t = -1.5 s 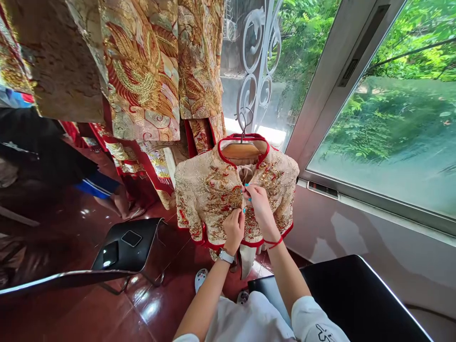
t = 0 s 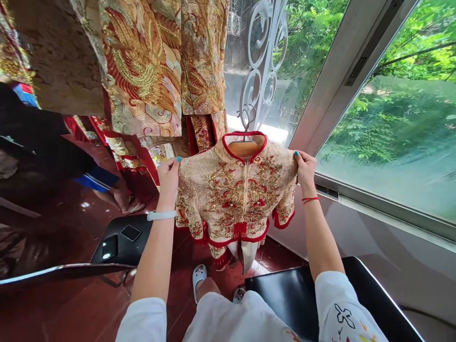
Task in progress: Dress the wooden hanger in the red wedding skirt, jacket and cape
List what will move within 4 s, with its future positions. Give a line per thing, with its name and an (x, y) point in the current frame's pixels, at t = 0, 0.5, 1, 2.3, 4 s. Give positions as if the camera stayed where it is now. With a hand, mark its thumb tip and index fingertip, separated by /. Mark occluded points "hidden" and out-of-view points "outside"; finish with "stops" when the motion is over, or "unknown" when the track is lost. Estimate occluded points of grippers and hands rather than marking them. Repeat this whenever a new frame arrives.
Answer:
left hand: (180, 157)/(181, 164) (175, 180)/(180, 174) unknown
right hand: (295, 153)/(290, 154) (294, 162)/(291, 157) (263, 222)/(267, 227) (295, 167)/(295, 160) (264, 234)/(266, 234)

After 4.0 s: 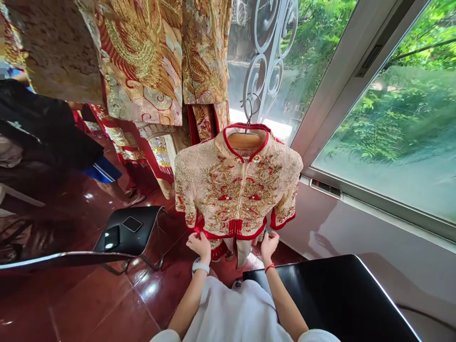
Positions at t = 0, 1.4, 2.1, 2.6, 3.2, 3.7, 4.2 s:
left hand: (207, 233)/(204, 231) (182, 158)/(183, 152) (194, 216)/(191, 212) unknown

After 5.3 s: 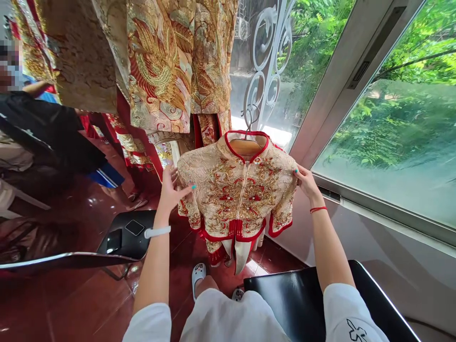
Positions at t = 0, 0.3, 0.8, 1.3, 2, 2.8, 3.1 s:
left hand: (194, 183)/(178, 163) (186, 183)/(183, 176) (195, 158)/(187, 146) (225, 217)/(230, 205) (226, 199)/(231, 184) (203, 228)/(203, 230) (208, 231)/(206, 237)

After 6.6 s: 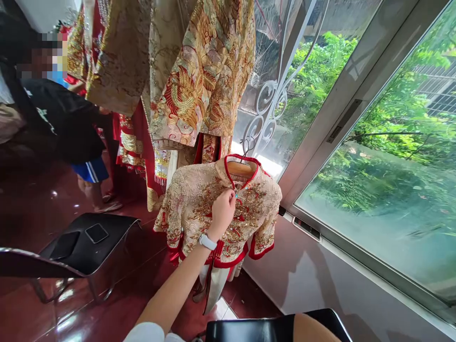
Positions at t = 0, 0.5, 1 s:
left hand: (233, 195)/(236, 197) (213, 258)/(213, 260) (207, 246)/(204, 242)

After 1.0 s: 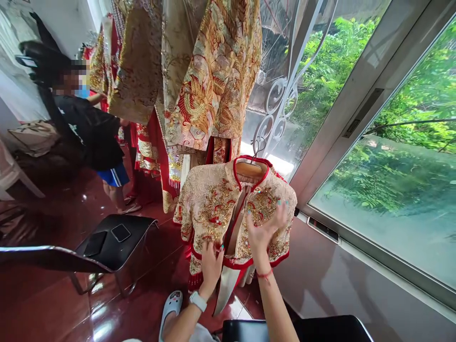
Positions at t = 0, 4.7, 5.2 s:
gold embroidered jacket with red trim: (234, 214) hidden outside
left hand: (221, 247)/(219, 243) (249, 220)/(248, 214) (236, 254)/(239, 256)

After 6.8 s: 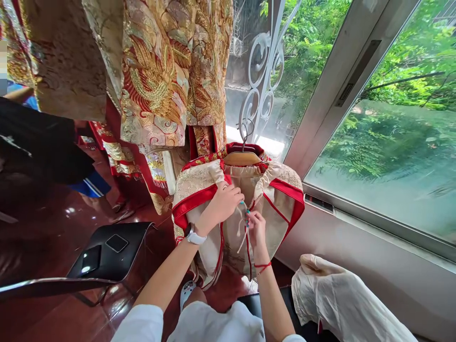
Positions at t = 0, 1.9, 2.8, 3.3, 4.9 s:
cream skirt with red piping: (237, 217) (307, 273) (336, 289) (345, 294) (345, 294)
wooden hanger: (242, 159) (242, 159) (242, 159) (251, 152) (311, 326)
red embroidered jacket: (202, 161) (202, 161) (202, 161) (202, 161) (240, 196)
left hand: (237, 200)/(238, 203) (345, 305)/(354, 323) (218, 213)/(214, 207) (209, 167)/(211, 162) (240, 190)/(240, 196)

